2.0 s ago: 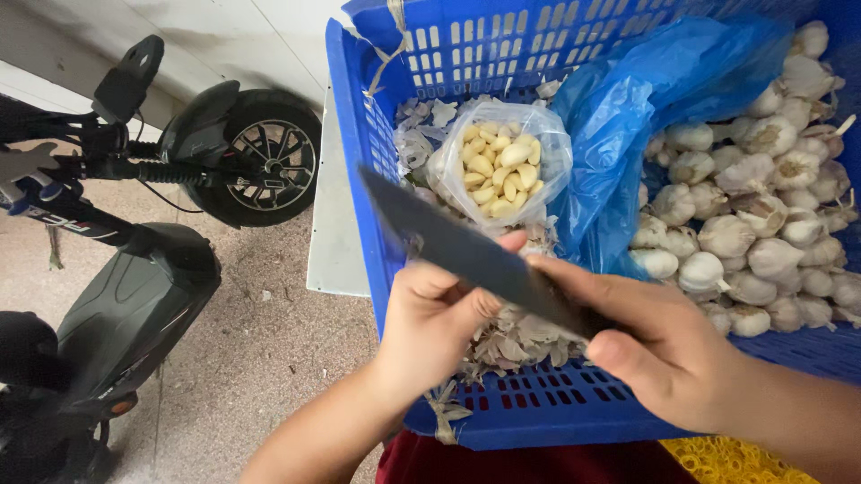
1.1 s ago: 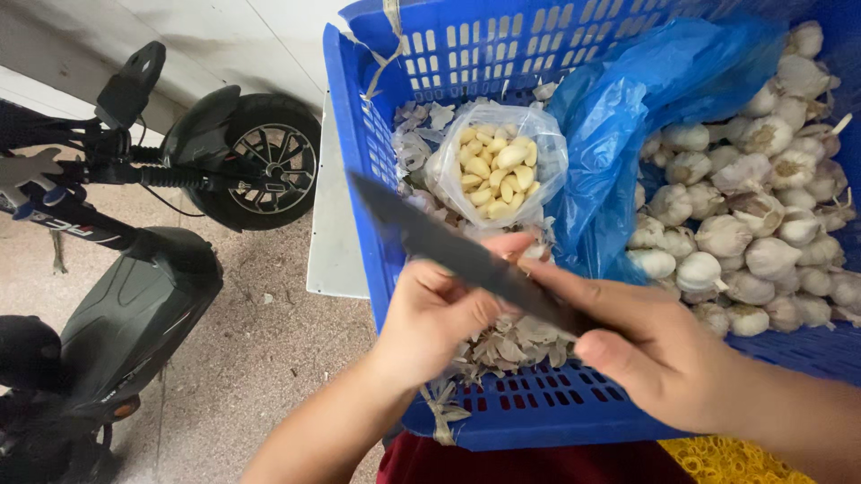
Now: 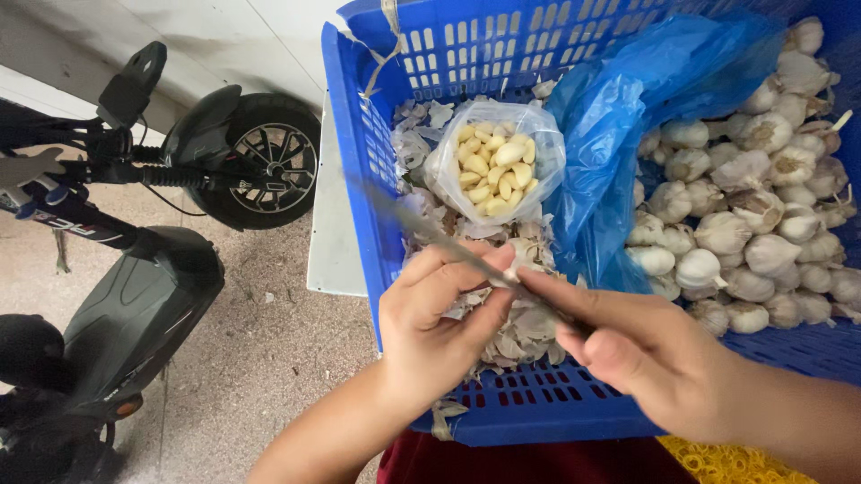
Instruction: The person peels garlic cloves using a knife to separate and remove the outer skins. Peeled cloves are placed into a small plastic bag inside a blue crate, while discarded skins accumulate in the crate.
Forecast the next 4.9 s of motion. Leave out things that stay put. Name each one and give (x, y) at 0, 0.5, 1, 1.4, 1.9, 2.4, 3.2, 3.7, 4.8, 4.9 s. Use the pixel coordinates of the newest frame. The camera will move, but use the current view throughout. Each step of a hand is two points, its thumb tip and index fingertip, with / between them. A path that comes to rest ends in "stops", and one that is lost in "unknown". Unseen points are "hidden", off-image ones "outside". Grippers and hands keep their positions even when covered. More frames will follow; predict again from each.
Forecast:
cleaver knife: (478, 262) (499, 203) (450, 342) (451, 334) (481, 238) (453, 302) (540, 200) (458, 330) (423, 409) (467, 421)
garlic clove: (509, 276) (446, 257) (476, 259) (496, 276) (506, 270) (501, 270) (491, 270) (488, 263) hidden hidden
left hand: (509, 287)/(502, 262) (452, 272)/(454, 231) (471, 274)/(468, 244) (490, 282)/(493, 255) (494, 288)/(503, 260) (498, 296)/(497, 269) (498, 291)/(500, 250) (494, 278)/(500, 239) (505, 192)/(515, 173) (538, 194)/(553, 140)
right hand: (589, 337)/(533, 274) (640, 297)/(563, 251) (564, 378)/(507, 318) (557, 379)/(521, 272) (604, 321)/(529, 266) (567, 364)/(529, 273) (637, 295)/(581, 290) (579, 375)/(535, 292) (599, 451)/(496, 366) (577, 464)/(487, 342)

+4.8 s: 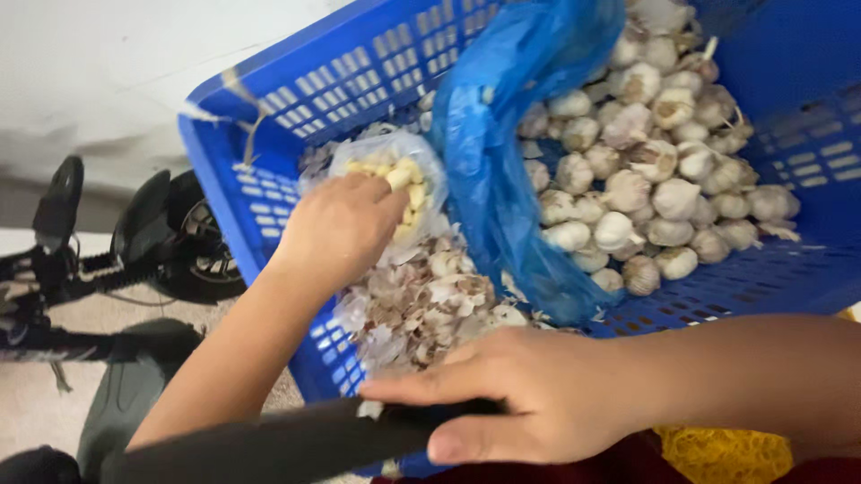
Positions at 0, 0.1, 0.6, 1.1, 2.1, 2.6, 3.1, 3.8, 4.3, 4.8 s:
cleaver knife: (289, 446) (347, 447) (522, 369) (560, 299) (501, 268) (468, 257) (449, 251) (417, 364) (424, 331) (408, 341)
garlic bulb: hidden hidden hidden hidden (689, 31) (497, 157) (466, 205) (450, 253) (413, 259) (429, 248)
left hand: (401, 211)/(407, 192) (427, 209)/(429, 157) (567, 131)/(570, 121) (597, 48)/(608, 37) (692, 57)/(700, 23) (469, 153)/(504, 104) (396, 208)/(470, 165) (446, 312)/(455, 205) (336, 332)/(413, 226) (410, 264)/(443, 201)
right hand: (451, 453)/(379, 387) (450, 467)/(376, 365) (589, 396)/(479, 303) (657, 337)/(547, 274) (603, 315)/(504, 259) (710, 266)/(600, 160) (541, 321)/(526, 217) (534, 383)/(511, 250) (554, 341)/(493, 254) (522, 355)/(490, 222)

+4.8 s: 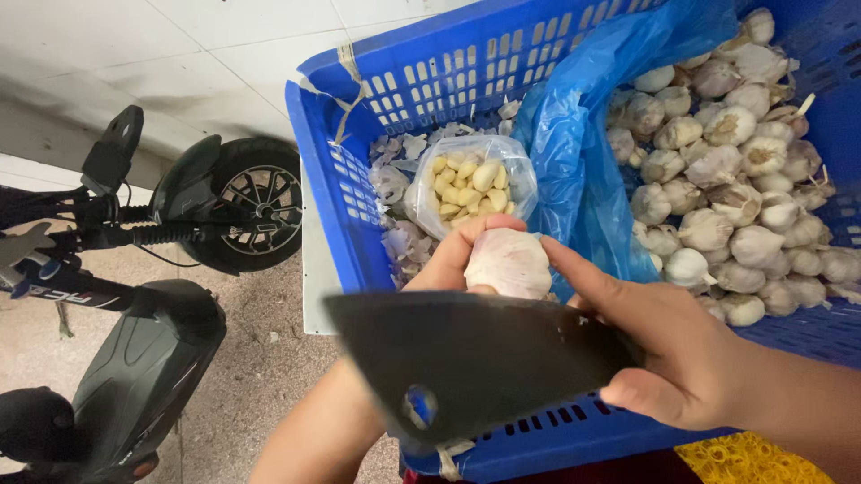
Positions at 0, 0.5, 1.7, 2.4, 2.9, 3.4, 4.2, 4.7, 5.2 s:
cleaver knife: (484, 359) (480, 372) (449, 344) (505, 207) (519, 248) (514, 210) (540, 182) (493, 219) (552, 154)
garlic bulb: (509, 266) (511, 276) (490, 289) (484, 292) (458, 279) (478, 316) (477, 301) (490, 316) (481, 312)
garlic clove: hidden hidden hidden (514, 275) (514, 281) (537, 286) (530, 274) (511, 261) (510, 249)
left hand: (498, 283)/(517, 219) (512, 321)/(510, 237) (516, 289)/(504, 280) (513, 295)/(507, 261) (488, 272)/(495, 267) (539, 304)/(513, 287) (510, 293)/(513, 270) (519, 291)/(528, 239) (487, 264)/(509, 237)
right hand: (612, 383)/(569, 243) (608, 395)/(563, 264) (563, 386)/(517, 265) (627, 309)/(537, 302) (622, 346)/(540, 258) (640, 343)/(548, 274) (645, 305)/(575, 328) (610, 327)/(546, 250) (648, 313)/(585, 215)

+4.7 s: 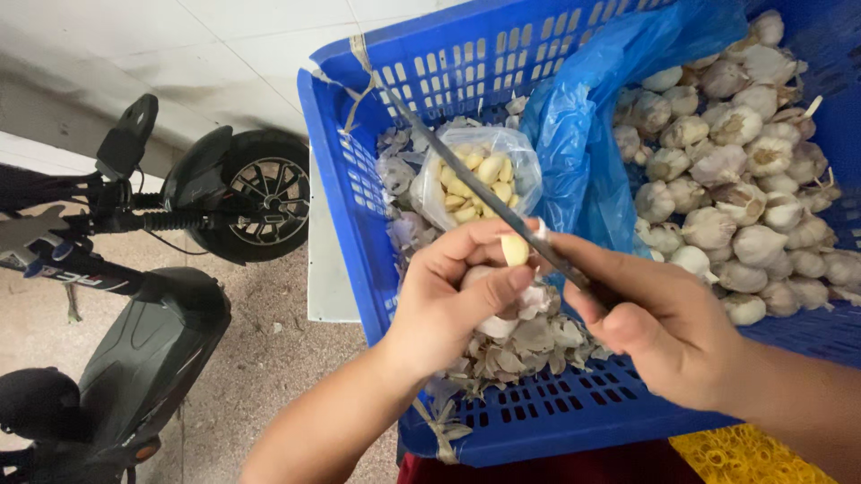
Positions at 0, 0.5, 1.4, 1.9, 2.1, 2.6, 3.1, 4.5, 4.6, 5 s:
cleaver knife: (498, 206) (559, 143) (535, 240) (528, 181) (502, 238) (479, 280) (471, 347) (581, 214) (569, 195) (485, 335)
garlic bulb: (491, 302) (482, 299) (468, 273) (457, 223) (461, 225) (502, 236) (500, 271) (497, 288) (497, 277) (518, 274)
left hand: (521, 278)/(531, 228) (490, 251)/(513, 225) (497, 257)/(499, 224) (439, 197)/(439, 162) (443, 208)/(455, 172) (463, 226)/(504, 194) (522, 321)/(513, 225) (533, 332)/(487, 250) (525, 322)/(487, 241) (527, 325)/(505, 259)
right hand: (611, 314)/(549, 240) (648, 300)/(589, 205) (601, 297)/(543, 234) (640, 281)/(564, 230) (622, 298)/(543, 250) (597, 331)/(555, 232) (609, 360)/(549, 252) (673, 333)/(581, 373) (667, 309)/(554, 335) (610, 371)/(560, 241)

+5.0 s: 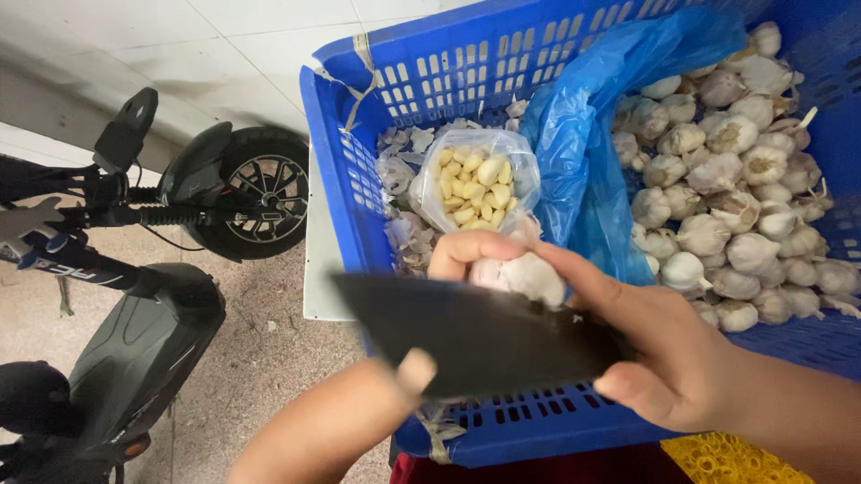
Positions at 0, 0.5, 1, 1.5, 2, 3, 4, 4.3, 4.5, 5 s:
cleaver knife: (484, 339) (496, 219) (483, 280) (466, 299) (460, 332) (475, 259) (497, 313) (477, 341) (472, 343) (477, 309)
garlic bulb: (518, 278) (480, 280) (499, 320) hidden hidden hidden hidden (453, 270) (444, 270) hidden
garlic clove: hidden (504, 255) (531, 263) (524, 262) (520, 274) hidden (486, 230) hidden hidden hidden
left hand: (526, 330)/(505, 264) (501, 269)/(500, 243) (521, 295)/(518, 246) (529, 294)/(517, 259) (519, 304)/(514, 264) (514, 303)/(521, 253) (489, 264)/(488, 206) (487, 257)/(471, 223) (488, 262)/(469, 217) (529, 301)/(520, 240)
right hand: (609, 376)/(559, 247) (616, 315)/(538, 247) (610, 348)/(560, 240) (577, 361)/(548, 244) (574, 382)/(546, 257) (602, 350)/(555, 256) (637, 364)/(569, 270) (624, 368)/(556, 292) (615, 365)/(542, 301) (599, 364)/(555, 257)

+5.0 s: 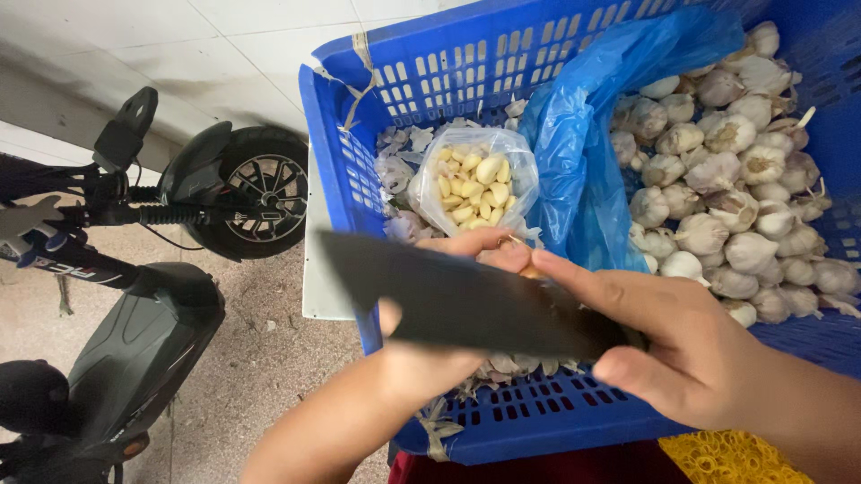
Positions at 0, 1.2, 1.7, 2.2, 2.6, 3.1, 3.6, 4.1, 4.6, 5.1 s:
cleaver knife: (478, 305) (515, 249) (581, 156) (477, 247) (622, 148) (569, 163) (473, 290) (484, 279) (501, 228) (493, 286)
garlic bulb: hidden (503, 309) (495, 320) (497, 308) (446, 257) (481, 275) (486, 281) (490, 287) (495, 293) hidden
garlic clove: (518, 262) (513, 246) (538, 258) (532, 252) (439, 197) hidden hidden hidden hidden hidden
garlic clove: hidden hidden hidden hidden hidden (534, 248) (523, 261) (522, 264) (529, 263) (510, 241)
left hand: (530, 297)/(521, 236) (505, 265)/(529, 216) (499, 271)/(536, 237) (495, 270)/(520, 238) (445, 192)/(446, 175) (522, 282)/(522, 237) (525, 295)/(515, 257) (533, 305)/(515, 265) (520, 290)/(525, 250) (486, 260)/(501, 227)
right hand: (599, 359)/(555, 253) (601, 322)/(550, 254) (697, 282)/(608, 326) (602, 338)/(557, 236) (702, 244)/(613, 293) (663, 221)/(579, 292) (577, 358)/(557, 251) (578, 348)/(546, 249) (618, 331)/(558, 255) (611, 355)/(572, 224)

